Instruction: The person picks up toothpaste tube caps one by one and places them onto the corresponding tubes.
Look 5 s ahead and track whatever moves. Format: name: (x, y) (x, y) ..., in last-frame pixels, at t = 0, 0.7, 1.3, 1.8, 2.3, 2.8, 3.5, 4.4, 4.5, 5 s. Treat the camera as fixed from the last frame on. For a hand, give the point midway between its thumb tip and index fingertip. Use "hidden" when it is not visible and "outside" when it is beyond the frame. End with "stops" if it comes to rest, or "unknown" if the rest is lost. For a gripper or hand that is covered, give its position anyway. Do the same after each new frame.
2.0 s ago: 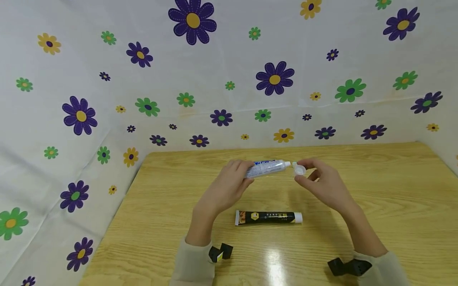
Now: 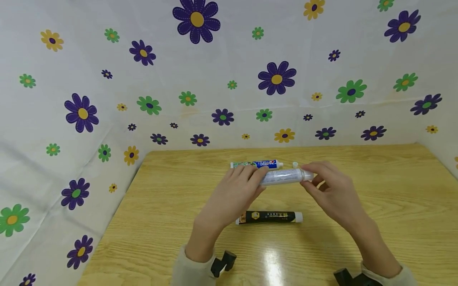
pale silver toothpaste tube: (270, 178) (266, 182) (267, 180) (265, 182) (262, 182) (260, 182) (260, 194) (262, 188) stops
large white toothpaste cap: (308, 176) (303, 181) (304, 180) (301, 182) (298, 181) (296, 181) (291, 187) (299, 187) stops
left hand: (257, 178) (255, 182) (255, 179) (253, 180) (251, 180) (250, 180) (253, 194) (253, 188) (252, 187) (253, 184)
right hand: (289, 175) (289, 181) (293, 179) (291, 183) (287, 183) (285, 184) (284, 187) (287, 186) stops

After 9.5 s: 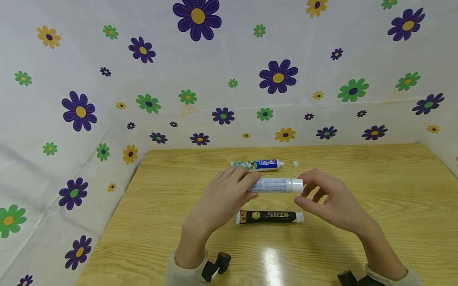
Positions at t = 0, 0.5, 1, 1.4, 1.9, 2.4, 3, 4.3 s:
pale silver toothpaste tube: (261, 184) (262, 184) (262, 185) (264, 185) (269, 188) (270, 191) (270, 190) (264, 186)
large white toothpaste cap: (298, 185) (298, 185) (299, 184) (300, 185) (303, 190) (307, 194) (306, 193) (299, 187)
left hand: (250, 184) (251, 183) (252, 183) (252, 185) (256, 188) (259, 190) (259, 189) (252, 186)
right hand: (285, 191) (284, 190) (285, 184) (286, 181) (289, 178) (291, 176) (294, 180) (286, 187)

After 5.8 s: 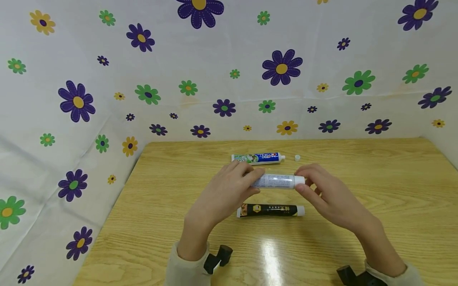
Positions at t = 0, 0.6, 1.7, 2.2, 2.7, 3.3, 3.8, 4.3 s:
pale silver toothpaste tube: (265, 181) (270, 184) (277, 173) (283, 171) (281, 173) (273, 168) (268, 172) (268, 179)
large white toothpaste cap: (299, 181) (305, 184) (312, 175) (319, 171) (323, 170) (310, 169) (299, 173) (296, 180)
left hand: (253, 180) (259, 184) (257, 172) (256, 169) (243, 170) (234, 158) (237, 166) (240, 175)
right hand: (284, 182) (291, 186) (297, 163) (301, 161) (304, 159) (293, 164) (286, 171) (286, 173)

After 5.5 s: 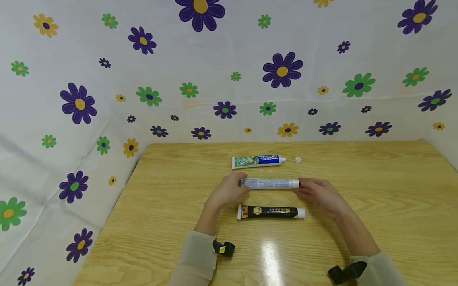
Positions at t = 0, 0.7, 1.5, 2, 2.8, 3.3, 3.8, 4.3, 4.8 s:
left hand: (241, 179) (241, 178) (240, 181) (239, 183) (241, 188) (237, 182) (236, 160) (253, 159) (253, 161)
right hand: (288, 178) (292, 178) (291, 181) (290, 181) (291, 182) (295, 177) (295, 160) (289, 161) (286, 162)

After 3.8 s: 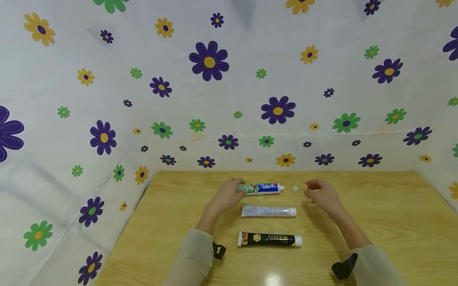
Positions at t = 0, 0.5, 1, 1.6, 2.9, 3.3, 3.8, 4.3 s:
blue and green toothpaste tube: (258, 189) (259, 189) (260, 189) (257, 185) (247, 186) (252, 191) (261, 199) (259, 202)
small white toothpaste cap: (296, 188) (296, 188) (296, 188) (297, 187) (302, 187) (297, 191) (300, 191) (294, 198)
left hand: (238, 185) (254, 184) (254, 185) (250, 182) (242, 184) (245, 192) (254, 197) (252, 199)
right hand: (293, 185) (287, 186) (285, 187) (286, 186) (286, 185) (283, 189) (286, 192) (282, 199)

